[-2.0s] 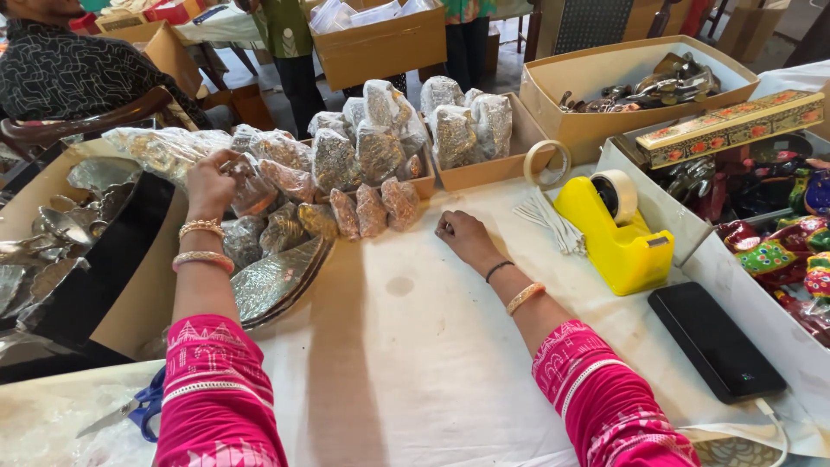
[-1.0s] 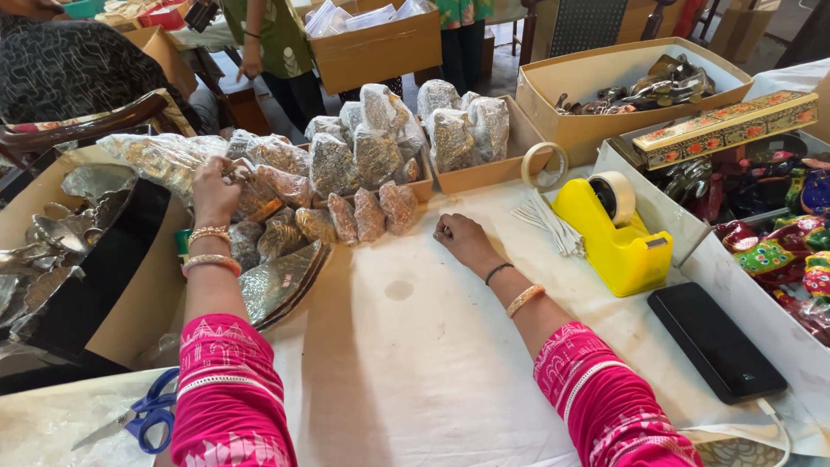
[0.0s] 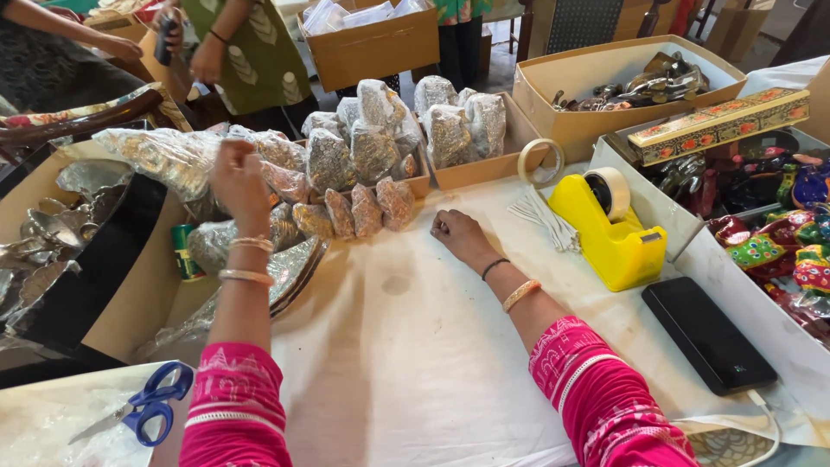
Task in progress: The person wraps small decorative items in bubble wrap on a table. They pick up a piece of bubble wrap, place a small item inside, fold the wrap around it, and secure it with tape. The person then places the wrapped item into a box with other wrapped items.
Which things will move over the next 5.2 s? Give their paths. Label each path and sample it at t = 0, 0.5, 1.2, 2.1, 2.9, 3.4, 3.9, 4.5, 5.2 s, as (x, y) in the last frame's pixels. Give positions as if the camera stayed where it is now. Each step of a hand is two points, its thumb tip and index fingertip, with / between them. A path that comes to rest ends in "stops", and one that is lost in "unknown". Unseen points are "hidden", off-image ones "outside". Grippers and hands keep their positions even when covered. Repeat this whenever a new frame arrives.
blue-handled scissors: (134, 409) (134, 409) (134, 409) (134, 409) (133, 432) (149, 345) (374, 221) (517, 215) (531, 227)
left hand: (251, 154)/(254, 151) (426, 284)/(422, 247) (520, 434)/(548, 394) outside/(92, 466) outside outside outside/(126, 460) outside/(95, 458) outside
right hand: (432, 232)/(439, 229) (472, 215)/(476, 212) (503, 208)/(508, 201) (429, 201)/(434, 190) (182, 419)/(150, 413) (185, 321)/(194, 300) (399, 223)/(398, 201) (543, 230)/(535, 218) (230, 354)/(194, 312)

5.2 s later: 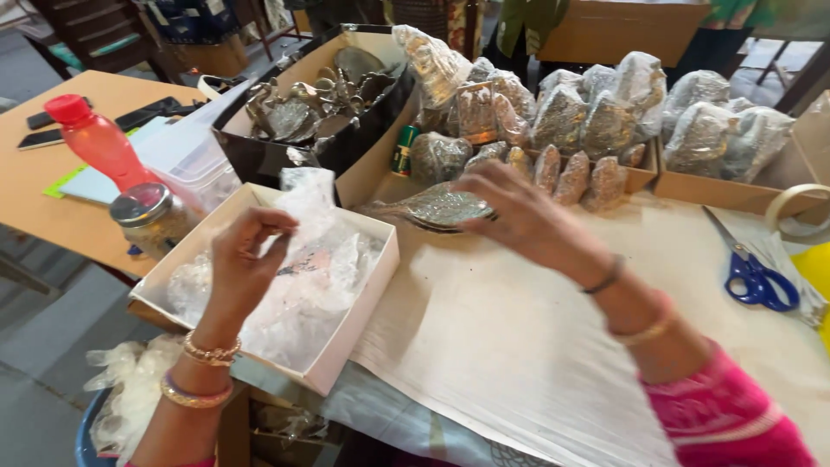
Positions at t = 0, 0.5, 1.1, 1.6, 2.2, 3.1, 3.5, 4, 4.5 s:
clear bubble wrap sheet: (306, 214) (385, 226) (559, 180) (549, 211) (580, 272) (592, 278) (597, 260) (606, 276) (598, 282)
white cardboard box of bubble wrap pieces: (268, 283) (268, 283) (268, 278) (266, 270) (328, 249) stops
left hand: (288, 237)/(289, 222) (336, 290)/(331, 247) (347, 259)/(347, 236) (345, 263)/(355, 241) (449, 314)/(444, 292) (589, 286)/(568, 276) (630, 330)/(652, 295) (635, 361)/(648, 348) (623, 318)/(636, 269)
right hand: (459, 233)/(451, 187) (449, 206)/(451, 179) (614, 186)/(623, 161) (612, 207)/(612, 179) (645, 258)/(648, 233) (671, 228)/(680, 231) (671, 232)/(675, 223) (684, 224)/(688, 219) (670, 239)/(690, 244)

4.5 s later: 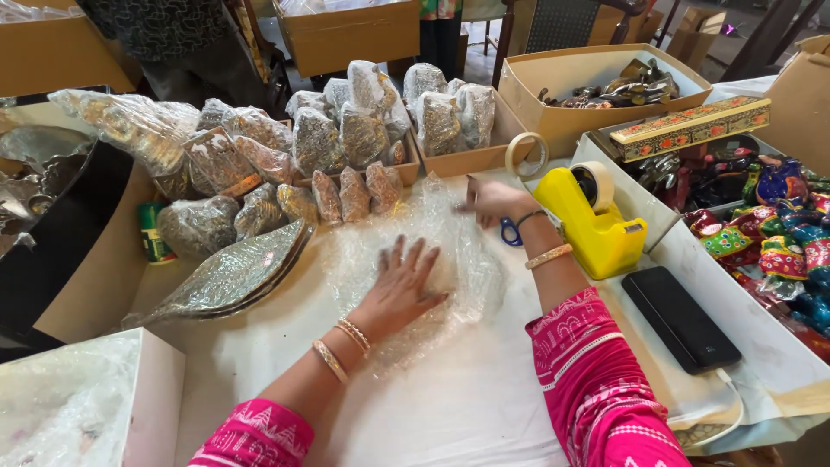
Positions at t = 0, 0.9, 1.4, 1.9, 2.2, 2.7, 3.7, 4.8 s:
clear bubble wrap sheet: (418, 270) (418, 272) (412, 292) (419, 305) (414, 316) (397, 323) (409, 295) (425, 299)
left hand: (444, 294)/(436, 246) (431, 262)/(413, 254) (405, 232)/(406, 238) (404, 234)/(409, 238) (407, 236)/(413, 240) (389, 236)/(397, 243) (388, 231)/(395, 225) (387, 234)/(392, 227)
right hand: (454, 205)/(471, 202) (446, 206)/(456, 212) (401, 216)/(415, 221) (414, 214)/(422, 216) (419, 214)/(430, 217) (410, 223)/(401, 207) (400, 209)/(405, 202) (388, 212)/(389, 205)

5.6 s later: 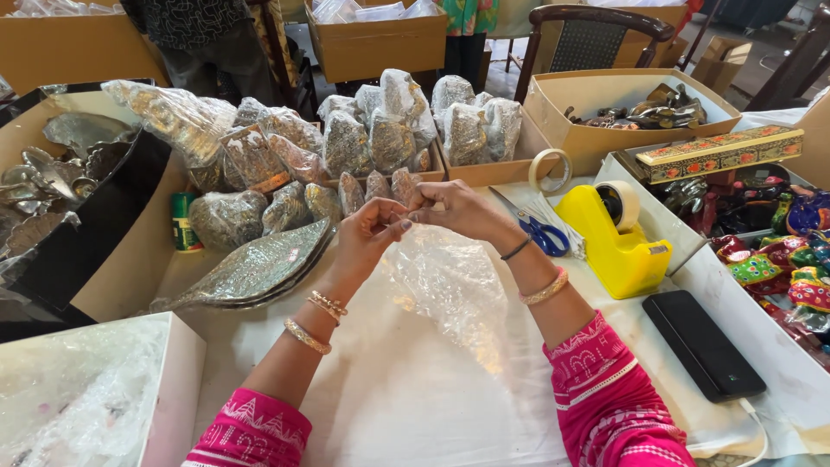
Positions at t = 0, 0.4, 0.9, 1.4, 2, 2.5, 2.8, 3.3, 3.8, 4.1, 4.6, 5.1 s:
clear bubble wrap sheet: (447, 288) (445, 294) (448, 305) (447, 307) (446, 308) (445, 311) (454, 309) (461, 285) (434, 307) (440, 313) stops
left hand: (408, 225)/(407, 212) (400, 219)/(397, 212) (398, 216)/(396, 212) (402, 225)/(403, 217) (400, 229)/(401, 223) (399, 216)/(399, 193) (404, 227)/(406, 218) (365, 194)/(364, 189) (402, 221)/(382, 191) (409, 230)/(402, 201) (417, 244)/(409, 192) (415, 241)/(412, 198)
right hand: (412, 217)/(416, 212) (419, 215)/(417, 213) (413, 217)/(411, 217) (408, 211)/(407, 217) (410, 210)/(409, 213) (409, 219)/(402, 218) (412, 215)/(411, 221) (449, 188)/(447, 191) (413, 215)/(409, 212) (407, 210)/(406, 188) (492, 163)/(490, 157) (580, 173)/(578, 180)

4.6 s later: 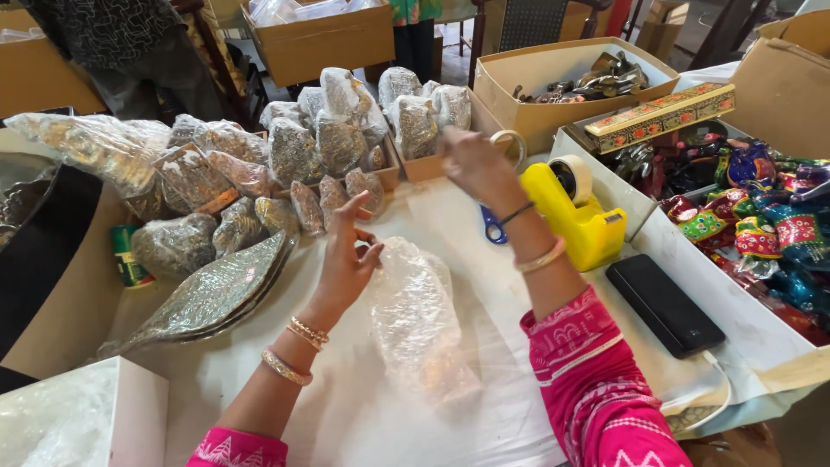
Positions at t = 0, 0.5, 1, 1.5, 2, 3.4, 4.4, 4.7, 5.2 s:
clear bubble wrap sheet: (419, 318) (417, 319) (403, 325) (405, 310) (377, 270) (408, 311) (406, 283) (404, 282) (399, 278)
left hand: (382, 247)/(366, 195) (380, 245)/(369, 202) (371, 239)/(356, 198) (375, 233)/(349, 191) (329, 222)/(324, 211) (381, 334)/(381, 326) (358, 342)/(374, 266) (346, 340)/(361, 263) (348, 300)/(358, 268)
right hand: (448, 156)/(445, 150) (538, 155)/(536, 162) (530, 183)/(539, 147) (385, 237)/(387, 224) (425, 222)/(432, 201) (405, 251)/(419, 233) (443, 237)/(438, 227) (455, 225)/(446, 219) (365, 333)/(359, 315)

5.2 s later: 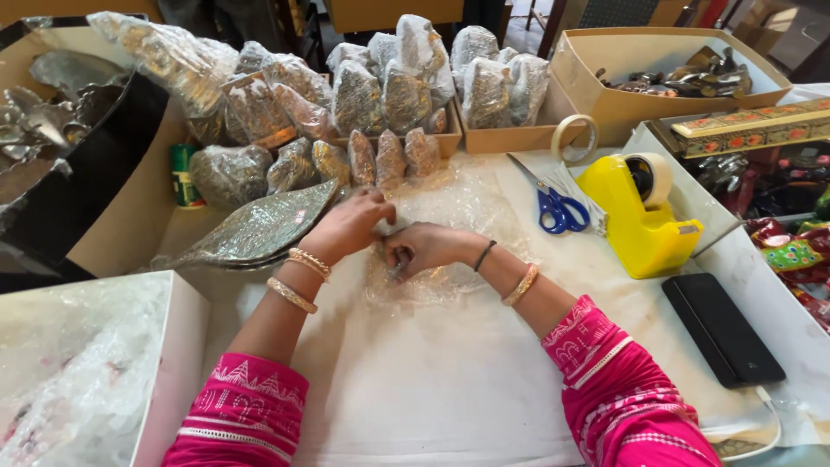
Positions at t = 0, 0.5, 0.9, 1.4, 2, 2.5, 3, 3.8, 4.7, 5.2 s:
clear bubble wrap sheet: (441, 237) (439, 231) (436, 232) (434, 232) (436, 242) (451, 254) (451, 257) (448, 257) stops
left hand: (386, 249)/(401, 220) (374, 313)/(370, 292) (361, 303)/(357, 291) (387, 288)/(394, 260) (373, 315)/(381, 252) (446, 250)/(429, 206) (444, 253)/(425, 204) (429, 242)/(422, 202) (276, 249)/(286, 198) (273, 256)/(306, 211)
right hand: (399, 284)/(395, 266) (404, 282)/(403, 263) (413, 291)/(401, 262) (412, 299)/(396, 261) (422, 269)/(424, 239) (457, 246)/(444, 207) (485, 239)/(465, 187) (461, 203)/(462, 176) (445, 232)/(444, 209) (445, 234)/(445, 210)

